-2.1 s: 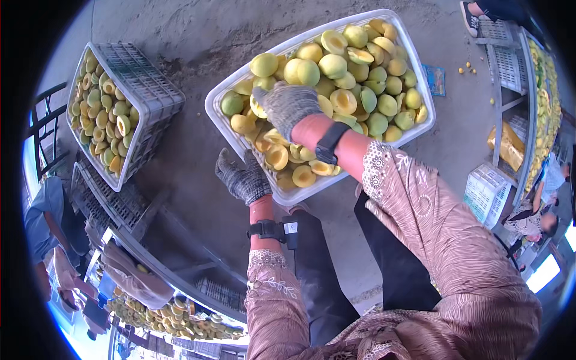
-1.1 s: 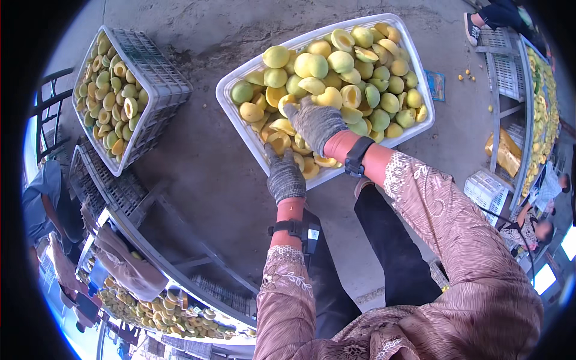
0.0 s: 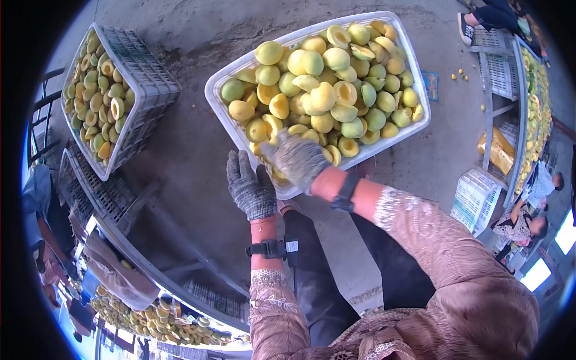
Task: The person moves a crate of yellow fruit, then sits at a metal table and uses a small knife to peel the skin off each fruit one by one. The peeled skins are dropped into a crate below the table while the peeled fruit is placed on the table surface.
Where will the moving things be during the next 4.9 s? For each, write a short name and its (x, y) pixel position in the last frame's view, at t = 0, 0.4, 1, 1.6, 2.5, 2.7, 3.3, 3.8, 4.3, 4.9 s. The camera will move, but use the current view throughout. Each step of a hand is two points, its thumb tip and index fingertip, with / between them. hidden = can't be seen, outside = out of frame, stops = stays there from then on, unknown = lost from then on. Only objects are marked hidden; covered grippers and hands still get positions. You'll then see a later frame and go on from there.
yellow-green peach half: (268, 52) (268, 52) (268, 52) (268, 52) (268, 52) (268, 52) (267, 73) stops
left hand: (260, 168)/(244, 154) (275, 182)/(264, 164) (272, 186)/(257, 173) (281, 183)/(266, 169) (257, 140)/(242, 119) (256, 143)/(246, 120) (269, 145)/(251, 120) (287, 148)/(275, 121) (292, 150)/(276, 122) (294, 136)/(288, 104)
right hand: (274, 162)/(275, 147) (274, 165)/(274, 158) (301, 166)/(297, 145) (286, 171)/(287, 161) (275, 132)/(269, 122) (260, 130)/(260, 125) (277, 93)/(279, 87) (312, 65)/(312, 52) (287, 108)/(288, 95) (310, 133)/(316, 116)

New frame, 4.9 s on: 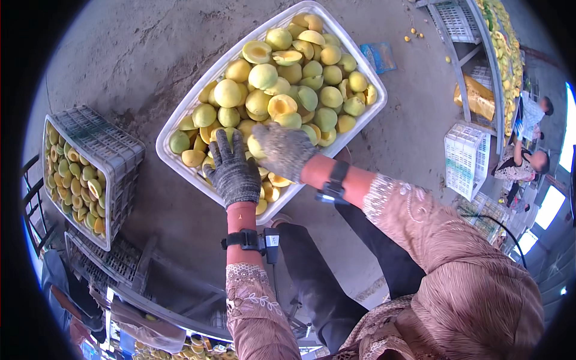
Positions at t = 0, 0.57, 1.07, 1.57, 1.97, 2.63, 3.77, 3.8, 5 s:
peach half with orange hollow: (283, 107) (283, 107) (283, 107) (277, 107) (276, 117) (266, 188) hidden hidden hidden
left hand: (251, 162)/(235, 135) (252, 167)/(237, 141) (285, 181)/(279, 173) (300, 175)/(294, 166) (300, 183)/(289, 171) (271, 200)/(260, 197) (280, 176)/(270, 181) (279, 176)/(269, 181) (316, 143)/(313, 139)
right hand: (263, 157)/(263, 138) (299, 175)/(299, 142) (282, 161)/(282, 151) (274, 121)/(286, 96) (274, 124)/(284, 111) (281, 196)/(278, 186) (251, 88)/(264, 68) (255, 90)/(269, 70) (332, 143)/(330, 138)

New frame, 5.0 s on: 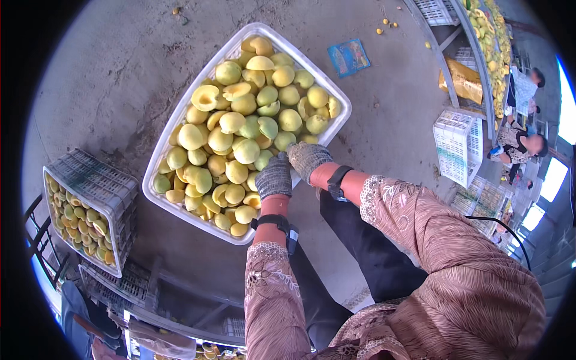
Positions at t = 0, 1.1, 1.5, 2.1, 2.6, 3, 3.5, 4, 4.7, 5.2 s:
left hand: (284, 164)/(282, 159) (232, 155)/(221, 144) (199, 145)/(190, 130) (204, 142)/(194, 129) (205, 140)/(195, 126) (207, 143)/(192, 127) (207, 140)/(193, 126) (207, 136)/(197, 122) (228, 157)/(205, 136) (249, 162)/(229, 139)
right hand: (300, 161)/(298, 157) (242, 132)/(239, 115) (245, 94)/(239, 75) (242, 64)/(244, 54) (208, 100)/(209, 83) (217, 100)/(219, 84) (222, 110)/(219, 101) (216, 102)/(213, 94) (240, 98)/(245, 82) (233, 103)/(236, 90)

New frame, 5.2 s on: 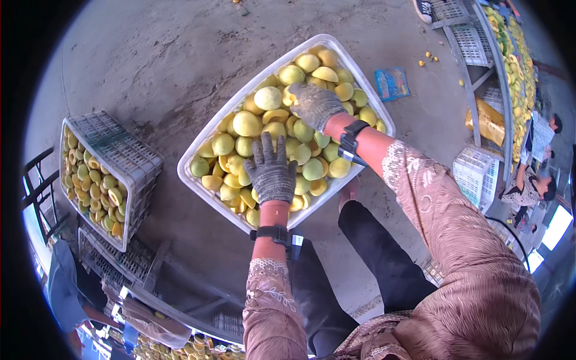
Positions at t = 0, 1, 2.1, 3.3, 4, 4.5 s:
left hand: (294, 165)/(280, 138) (250, 183)/(227, 165) (259, 246)/(232, 228) (393, 315)/(385, 311) (400, 315)/(396, 310) (384, 338)/(382, 333)
right hand: (291, 105)/(295, 93) (224, 140)/(235, 131) (323, 197)/(334, 187) (390, 241)/(396, 234) (368, 321)/(368, 312) outside/(317, 356)

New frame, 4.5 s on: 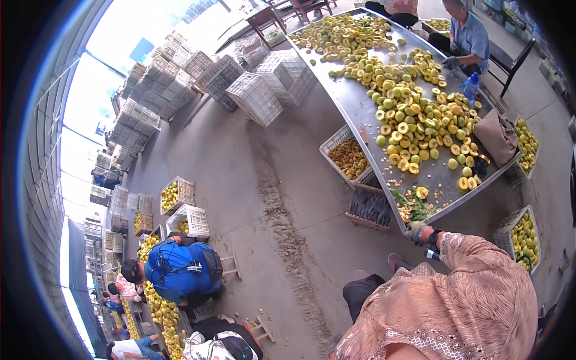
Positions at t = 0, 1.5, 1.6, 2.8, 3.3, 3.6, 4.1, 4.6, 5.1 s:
empty white plastic crate: (255, 98) (255, 98) (255, 98) (249, 110) (250, 117) (271, 121) (313, 112) stops
left hand: (339, 323)/(339, 320) (250, 106)/(249, 106) (250, 101)/(249, 100) (246, 104)/(237, 107) (232, 111)/(229, 117) (252, 107)/(252, 113) (272, 114)/(272, 108) (250, 134)/(250, 135) (254, 133)/(258, 134)
right hand: (407, 236)/(410, 236) (322, 136)/(325, 139) (322, 138)/(325, 142) (265, 130)/(265, 133) (280, 158)/(281, 161) (282, 176)/(282, 180) (265, 178)/(264, 183) (252, 171)/(258, 178) (256, 174)/(261, 176)

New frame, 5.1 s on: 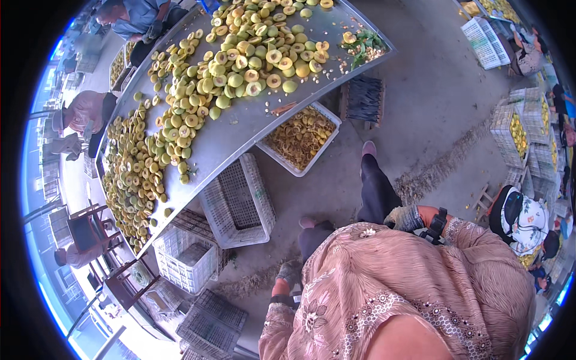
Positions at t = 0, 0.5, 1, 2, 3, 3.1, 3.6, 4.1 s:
folding stool with dark woven seat: (364, 100) (364, 100) (368, 108) (342, 177) (315, 186) hidden hidden hidden
left hand: (304, 272)/(303, 267) (310, 249)/(313, 247) (315, 192)/(313, 187) (311, 173)/(303, 162) (316, 173)/(306, 173) (316, 170)/(306, 169) (312, 165)/(305, 160) (271, 148)/(256, 146)
right hand: (392, 237)/(386, 231) (377, 147)/(382, 148) (379, 119)/(387, 121) (353, 180)/(350, 177) (331, 189)/(331, 189) (330, 188)/(330, 188) (326, 177)/(328, 173) (316, 117)/(320, 108)

